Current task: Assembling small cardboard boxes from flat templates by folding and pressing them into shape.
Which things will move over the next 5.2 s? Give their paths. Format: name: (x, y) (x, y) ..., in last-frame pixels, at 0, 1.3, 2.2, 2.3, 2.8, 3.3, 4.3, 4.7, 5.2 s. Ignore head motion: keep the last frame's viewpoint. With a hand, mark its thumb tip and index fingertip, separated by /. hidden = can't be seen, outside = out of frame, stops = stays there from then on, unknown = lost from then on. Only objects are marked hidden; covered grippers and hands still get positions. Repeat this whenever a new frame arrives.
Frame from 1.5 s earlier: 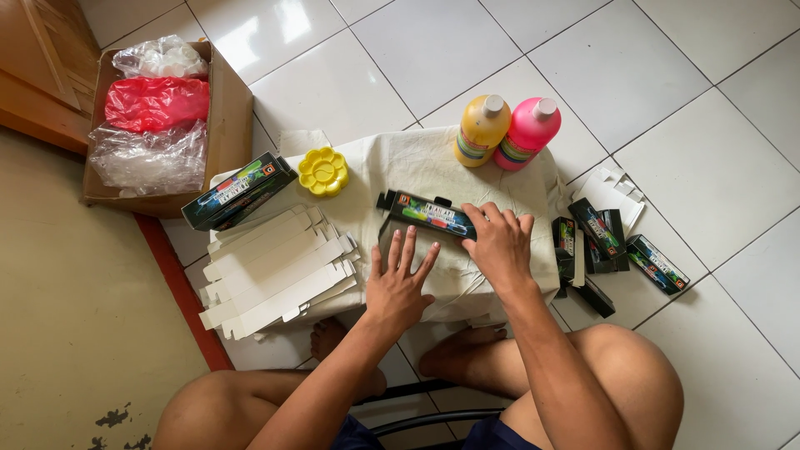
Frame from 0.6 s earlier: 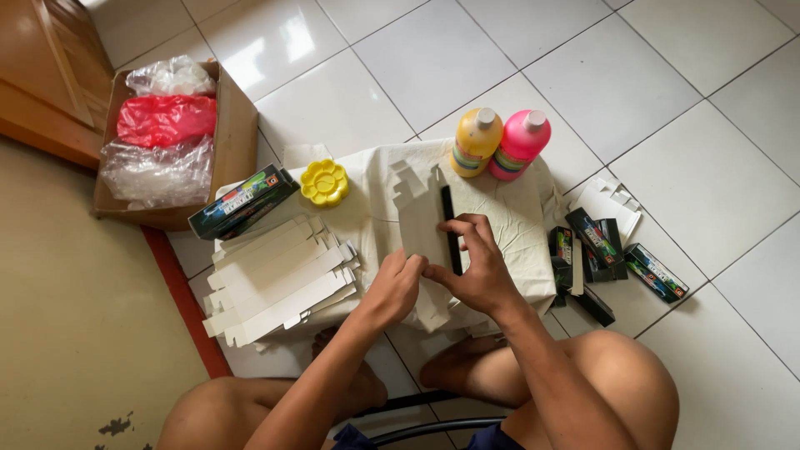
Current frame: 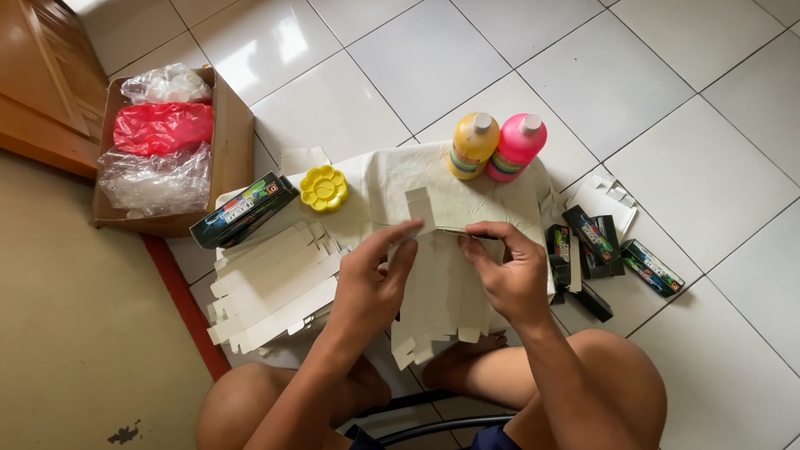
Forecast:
black printed cardboard box: (439, 281) (433, 266) (438, 248) (438, 249) (444, 250) (442, 260) (444, 295) (444, 296) (450, 289)
left hand: (409, 243)/(418, 218) (417, 245)/(414, 212) (436, 257)/(430, 232) (436, 257)/(431, 231) (442, 261)/(446, 238) (449, 260)/(445, 242) (444, 260)/(449, 237) (433, 252)/(442, 240) (446, 258)/(444, 238)
right hand: (461, 240)/(468, 230) (445, 246)/(449, 241) (453, 260)/(456, 250) (449, 264)/(453, 252) (453, 260)/(459, 257) (450, 267)/(480, 221) (462, 263)/(464, 252) (446, 272)/(453, 253) (449, 270)/(456, 248)

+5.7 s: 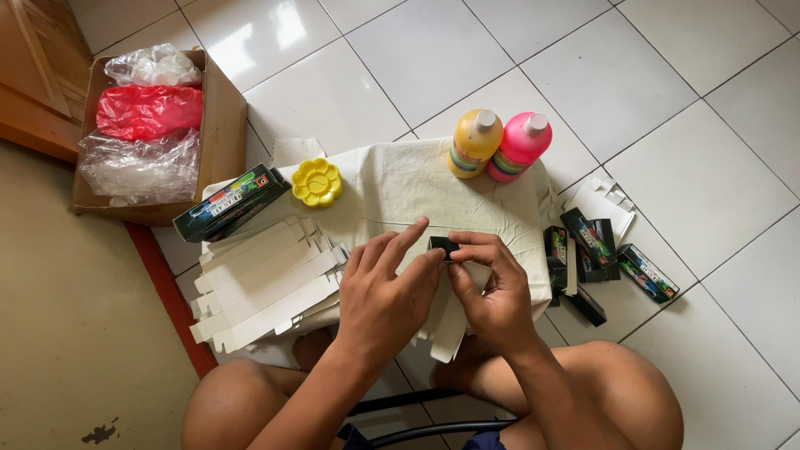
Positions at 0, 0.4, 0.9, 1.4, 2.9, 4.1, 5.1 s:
black printed cardboard box: (446, 294) (440, 293) (438, 290) (437, 287) (446, 265) (453, 280) (456, 268)
left hand: (436, 258)/(438, 253) (425, 256)/(432, 263) (423, 260)/(423, 272) (426, 256)/(428, 259) (382, 232)/(385, 228) (449, 273)/(445, 227) (464, 290)/(455, 233)
right hand: (451, 263)/(453, 255) (441, 268)/(442, 256) (437, 269)/(437, 262) (438, 257)/(439, 255) (504, 227)/(511, 223) (463, 259)/(474, 248) (468, 263)/(474, 250)

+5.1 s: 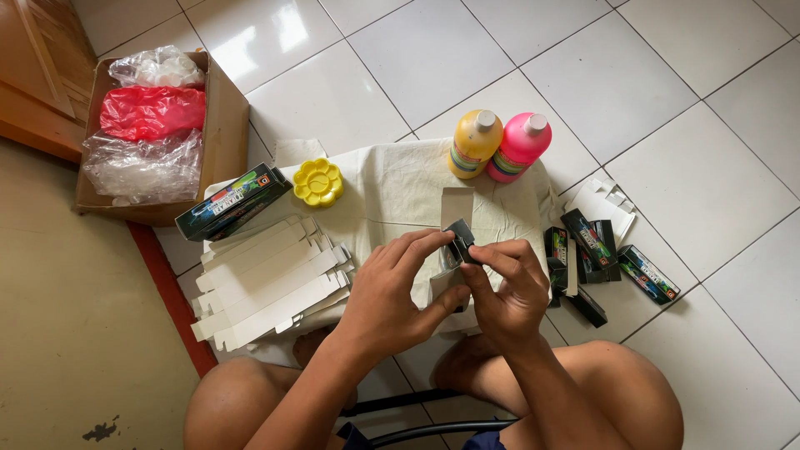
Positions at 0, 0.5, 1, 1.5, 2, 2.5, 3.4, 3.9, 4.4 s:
black printed cardboard box: (455, 265) (457, 266) (456, 271) (439, 280) (437, 282) (445, 321) (414, 307) (419, 323) (421, 325)
left hand: (463, 287)/(453, 230) (445, 273)/(453, 242) (442, 272)/(453, 254) (433, 259)/(431, 231) (440, 262)/(443, 243) (375, 236)/(440, 220) (441, 281)/(444, 259) (450, 282)/(454, 261) (451, 283)/(457, 265)
right hand: (467, 261)/(473, 248) (471, 267)/(487, 240) (471, 272)/(469, 251) (463, 283)/(456, 241) (456, 259)/(454, 242) (492, 246)/(492, 242) (468, 257)/(476, 272) (469, 263)/(479, 296) (471, 268)/(476, 294)

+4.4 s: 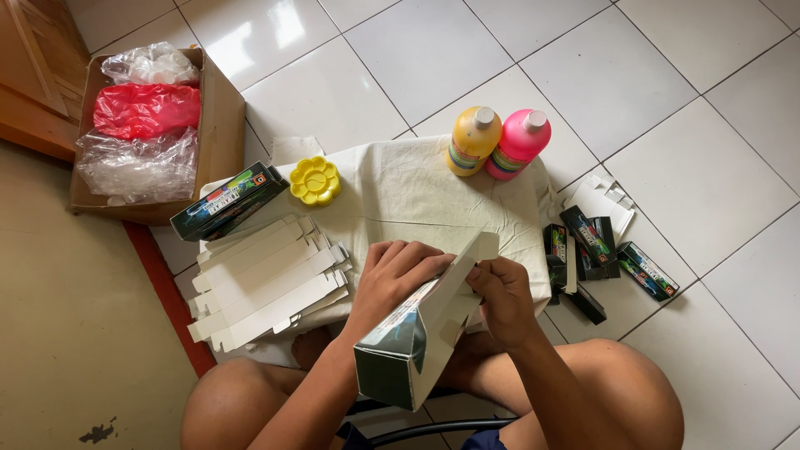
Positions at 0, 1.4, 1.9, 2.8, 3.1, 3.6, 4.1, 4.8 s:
black printed cardboard box: (421, 325) (415, 321) (413, 305) (402, 226) (401, 223) (444, 216) (451, 238) (450, 241)
left hand: (451, 283)/(457, 264) (452, 286)/(454, 242) (450, 273)/(444, 251) (495, 299)/(468, 260) (488, 294)/(466, 264) (307, 215)/(361, 173) (371, 220)/(386, 238) (386, 222)/(386, 229)
right hand: (471, 267)/(476, 293) (462, 270)/(473, 286) (466, 256)/(471, 281) (505, 249)/(502, 234) (485, 245)/(489, 219) (524, 223)/(511, 232) (528, 216)/(522, 223) (516, 217)/(518, 229)

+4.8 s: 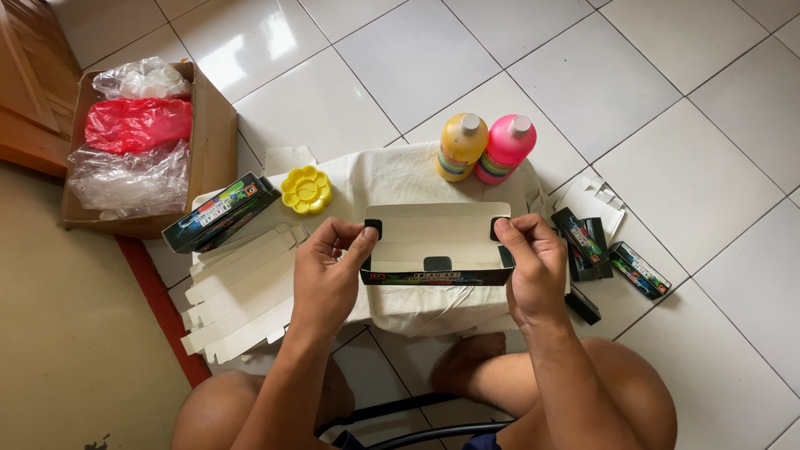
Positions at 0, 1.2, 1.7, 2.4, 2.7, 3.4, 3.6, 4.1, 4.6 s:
black printed cardboard box: (438, 245) (447, 252) (447, 251) (447, 263) (434, 272) (432, 280) (437, 278) (441, 247) (430, 242)
left hand: (374, 229)/(374, 235) (382, 240)/(384, 227) (385, 237)/(389, 220) (414, 259)/(405, 257) (421, 264)/(420, 261) (428, 265)/(421, 273) (436, 264)/(426, 262) (391, 237)/(381, 214) (367, 227)/(370, 197)
right hand: (502, 220)/(504, 231) (519, 223)/(519, 213) (521, 223)/(521, 213) (503, 225)/(505, 217) (457, 249)/(463, 238) (443, 264)/(445, 257) (454, 258)/(458, 252) (505, 224)/(519, 212) (494, 230)/(500, 209)

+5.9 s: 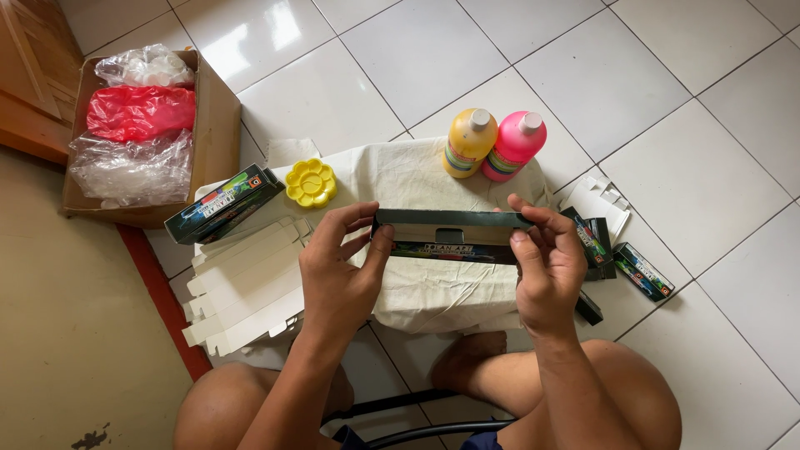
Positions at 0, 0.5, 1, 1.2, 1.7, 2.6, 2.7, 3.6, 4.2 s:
left hand: (389, 230)/(375, 202) (381, 228)/(379, 202) (377, 230)/(385, 210) (378, 231)/(388, 215) (415, 242)/(415, 220) (430, 252)/(425, 219) (428, 249)/(430, 215) (391, 246)/(430, 222) (394, 237)/(421, 218)
right hand: (515, 232)/(524, 214) (521, 233)/(530, 220) (520, 234)/(524, 224) (520, 235)/(521, 229) (516, 238)/(514, 232) (478, 255)/(492, 230) (482, 253)/(494, 228) (484, 246)/(495, 229) (486, 245)/(494, 231)

